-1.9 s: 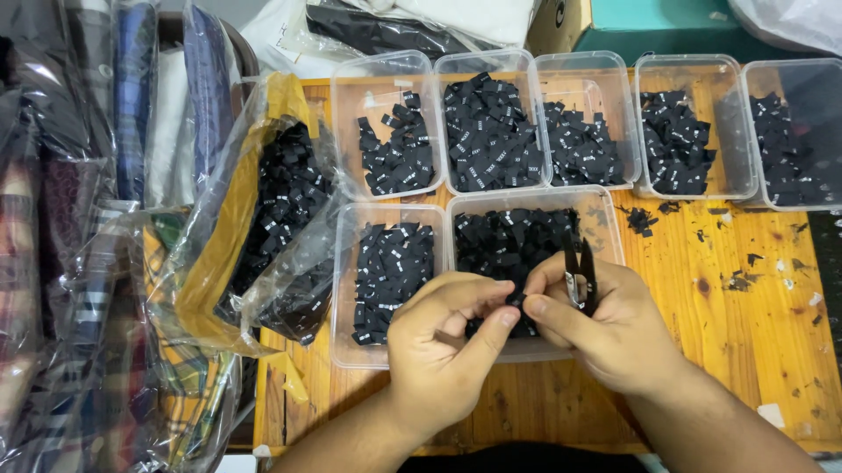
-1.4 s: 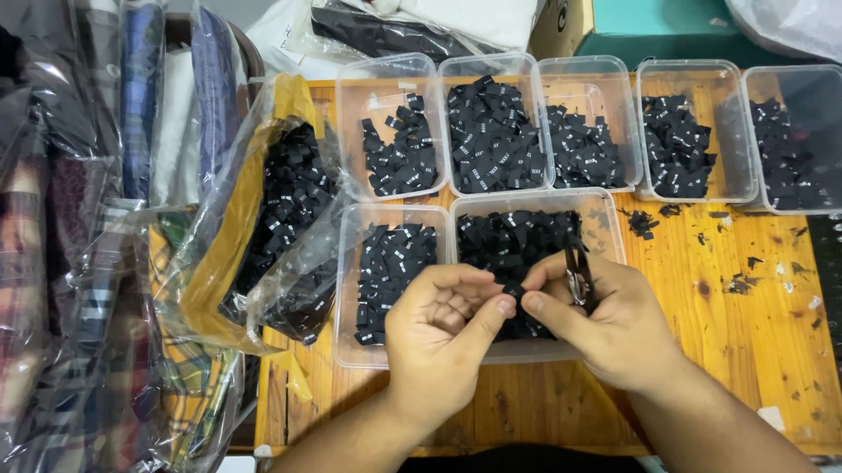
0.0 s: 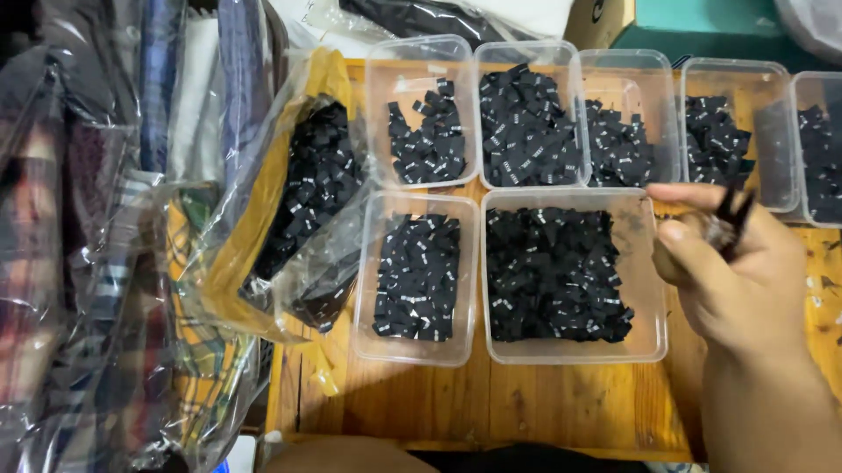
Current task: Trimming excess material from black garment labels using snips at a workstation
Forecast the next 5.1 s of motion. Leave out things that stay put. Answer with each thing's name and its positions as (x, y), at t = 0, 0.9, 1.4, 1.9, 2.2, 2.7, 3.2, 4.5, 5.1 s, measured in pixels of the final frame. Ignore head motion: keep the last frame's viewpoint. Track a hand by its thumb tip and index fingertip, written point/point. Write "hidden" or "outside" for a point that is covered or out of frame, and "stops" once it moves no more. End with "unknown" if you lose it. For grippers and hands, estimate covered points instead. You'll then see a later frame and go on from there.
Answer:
black thread snips: (728, 223) (764, 252) (766, 256) (761, 258) (696, 269) (580, 237) (530, 298) (655, 259) (670, 294)
small black garment label: hidden hidden hidden hidden hidden hidden hidden (577, 257) (596, 289)
right hand: (664, 227)/(655, 191) (704, 245)/(700, 211) (706, 249)/(705, 207) (684, 255)/(692, 218) (637, 258)/(662, 261) (592, 256)/(581, 226) (549, 309)/(523, 286) (600, 278)/(577, 240) (608, 296)/(593, 283)

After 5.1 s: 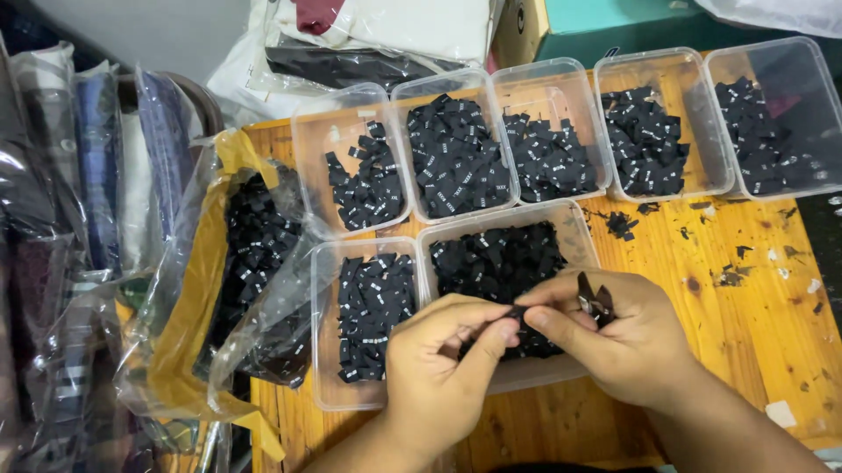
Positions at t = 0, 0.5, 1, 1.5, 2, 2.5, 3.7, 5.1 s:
black thread snips: (593, 304) (540, 317) (540, 326) (540, 330) (539, 332) stops
small black garment label: (516, 311) (479, 298) (481, 309) (479, 315) (479, 317) (479, 318) stops
left hand: (510, 323)/(511, 315) (470, 307)/(471, 300) (473, 317)/(475, 307) (472, 322)/(475, 315) (477, 326)/(477, 316) (474, 325)/(477, 317) (475, 327)/(478, 323) (479, 333)/(482, 326)
right hand: (535, 314)/(522, 302) (537, 333)/(519, 297) (525, 341)/(519, 306) (523, 344)/(522, 312) (520, 345)/(521, 314) stops

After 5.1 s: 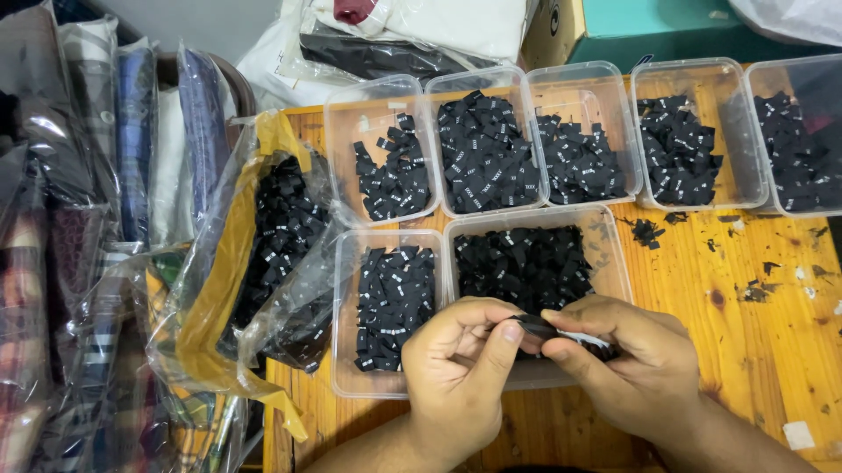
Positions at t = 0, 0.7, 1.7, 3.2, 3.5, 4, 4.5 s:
black thread snips: (570, 336) (574, 342) (585, 337) (602, 302) (599, 296) (591, 300) (597, 311)
small black garment label: (518, 318) (525, 323) (524, 325) (539, 323) (520, 334) (525, 312) (538, 331)
left hand: (514, 327)/(516, 321) (518, 334)/(524, 327) (520, 332)/(524, 329) (534, 340)/(517, 341) (529, 339)/(515, 333) (527, 324)/(537, 330) (535, 335)/(540, 344)
right hand: (551, 349)/(552, 319) (552, 355)/(554, 323) (567, 350)/(566, 312) (578, 314)/(562, 318) (589, 316)/(567, 299) (586, 319)/(557, 304) (566, 328)/(558, 312)

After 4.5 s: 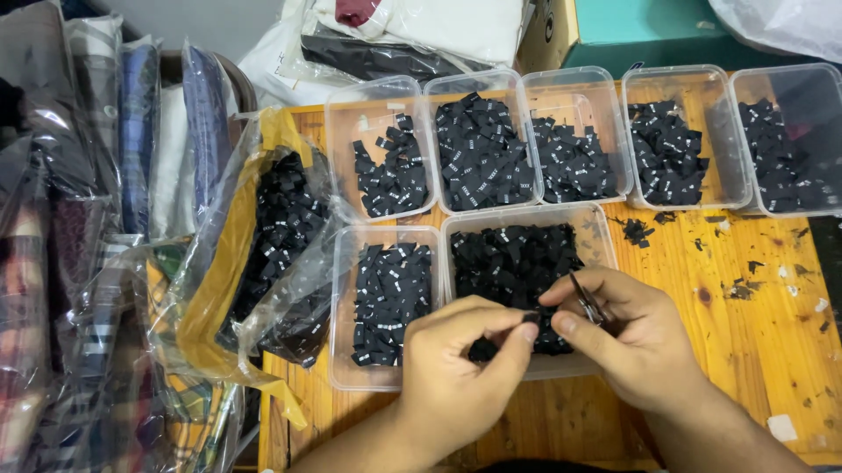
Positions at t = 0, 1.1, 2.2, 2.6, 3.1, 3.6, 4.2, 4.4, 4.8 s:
black thread snips: (588, 302) (555, 311) (561, 321) stops
small black garment label: (531, 318) (511, 297) (513, 301) (515, 302) (515, 304) (516, 305) stops
left hand: (529, 321)/(533, 330) (506, 305)/(511, 299) (507, 313)/(512, 306) (509, 315)/(511, 308) (510, 317)/(512, 311) (511, 318)/(514, 311) stops
right hand: (558, 319)/(550, 304) (560, 322)/(552, 300) (544, 328)/(540, 304) (544, 327)/(539, 305) (544, 330)/(538, 308) stops

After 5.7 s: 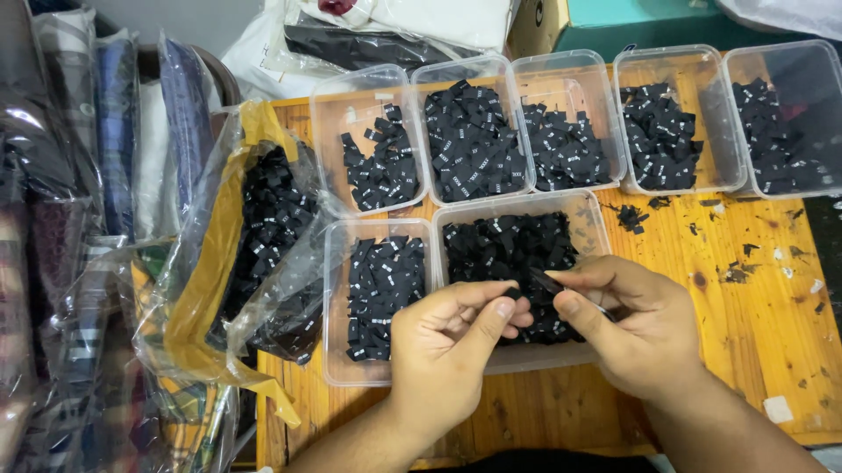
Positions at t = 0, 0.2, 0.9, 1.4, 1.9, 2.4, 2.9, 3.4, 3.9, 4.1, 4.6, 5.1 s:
black thread snips: (568, 293) (563, 285) (584, 293) (590, 293) (612, 266) (581, 275) (582, 279) (582, 283) stops
small black garment label: (512, 292) (509, 283) (530, 300) (533, 306) hidden hidden hidden hidden hidden hidden hidden hidden
small black garment label: hidden hidden hidden hidden hidden hidden hidden hidden (512, 289) (515, 295) (515, 290) (524, 276)
left hand: (508, 306)/(513, 287) (505, 302)/(504, 268) (519, 315)/(516, 269) (525, 312)/(525, 298) (412, 278)/(414, 279) (405, 300)/(397, 310) (441, 311)/(450, 313) (441, 310)/(444, 321) (499, 309)/(501, 279) (499, 306)/(508, 293) (487, 311)/(496, 276) (485, 299)/(483, 277)
right hand: (561, 299)/(556, 282) (564, 296)/(559, 276) (547, 306)/(545, 289) (550, 304)/(555, 307) (569, 267)/(578, 243) (539, 274)/(537, 261) (530, 343)/(487, 319) (527, 346)/(473, 324) (532, 295)/(519, 286) (531, 299)/(522, 278) (527, 302)/(526, 274) (530, 296)/(518, 265)

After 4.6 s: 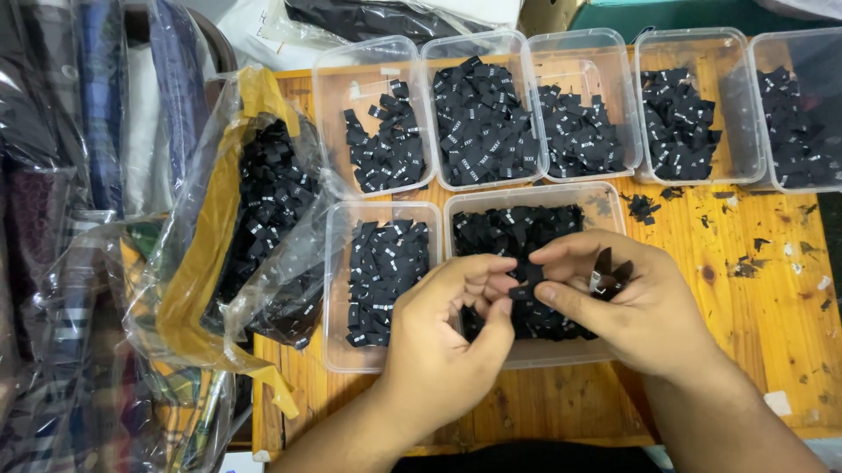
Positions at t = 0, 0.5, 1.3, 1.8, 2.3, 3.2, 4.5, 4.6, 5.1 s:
black thread snips: (605, 277) (602, 278) (620, 275) (628, 295) (629, 277) (620, 280) (615, 275) (612, 277) (621, 277)
small black garment label: (526, 279) (537, 265) (512, 278) (502, 288) (497, 280) (538, 277) (546, 285) (543, 284) (530, 290)
left hand: (501, 300)/(512, 264) (498, 288)/(498, 264) (496, 294)/(481, 297) (503, 295)/(494, 259) (495, 290)/(482, 258) (507, 296)/(510, 281) (543, 324)/(510, 286) (532, 316)/(505, 284) (519, 307)/(506, 279)
right hand: (538, 291)/(539, 262) (543, 285)/(531, 253) (555, 289)/(561, 286) (565, 308)/(568, 303) (558, 295)/(564, 286) (552, 291)/(538, 263) (553, 289)/(560, 285) (550, 291)/(556, 285) (548, 287)/(545, 274)

